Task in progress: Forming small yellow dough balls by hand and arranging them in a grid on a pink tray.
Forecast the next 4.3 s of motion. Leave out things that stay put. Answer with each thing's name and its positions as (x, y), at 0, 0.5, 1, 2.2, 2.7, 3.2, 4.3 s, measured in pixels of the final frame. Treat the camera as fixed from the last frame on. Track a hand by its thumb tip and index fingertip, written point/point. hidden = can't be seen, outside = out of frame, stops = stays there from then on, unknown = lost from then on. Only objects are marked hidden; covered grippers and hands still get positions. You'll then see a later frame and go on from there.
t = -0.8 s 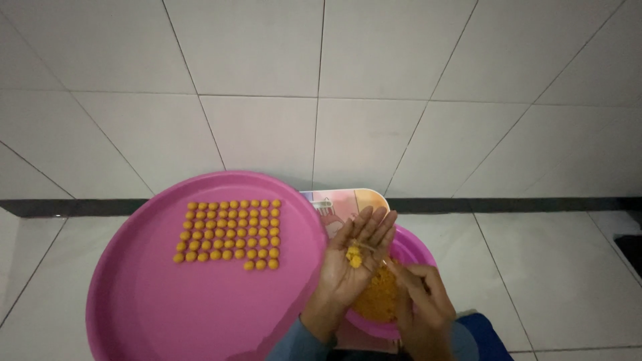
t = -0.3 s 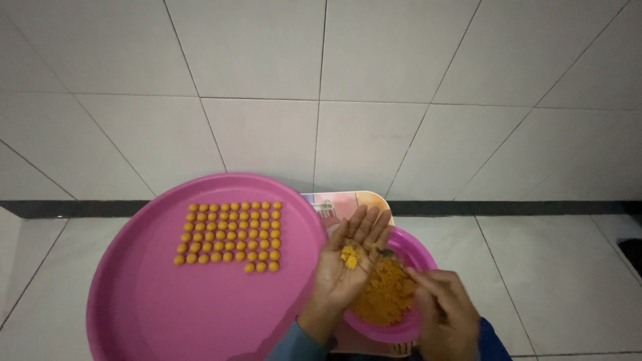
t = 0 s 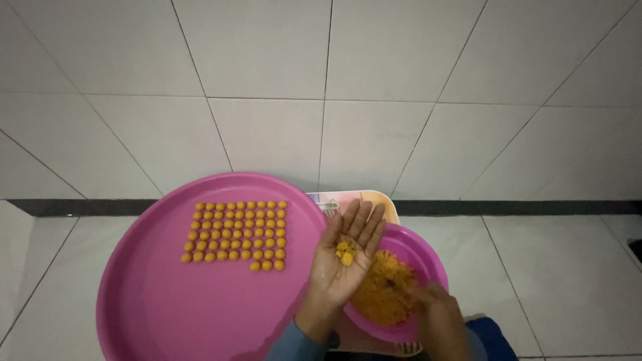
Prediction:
small yellow dough lump: (345, 254) (350, 262) hidden (331, 271) (333, 272) (336, 270) (356, 263)
small metal spoon: (399, 287) (408, 290) (424, 297) (424, 297) (424, 297) (424, 297) hidden
left hand: (335, 215)/(355, 203) (344, 226)/(366, 214) (338, 226)/(361, 229) (326, 236)/(339, 221) (328, 236)/(340, 221) (329, 230)/(341, 222) (343, 227)/(369, 218)
right hand: (417, 301)/(410, 286) (359, 279)/(353, 261) (351, 269)/(347, 253) (399, 286)/(398, 284) (382, 292)/(378, 283) (387, 270)/(388, 264) (365, 277)/(360, 262)

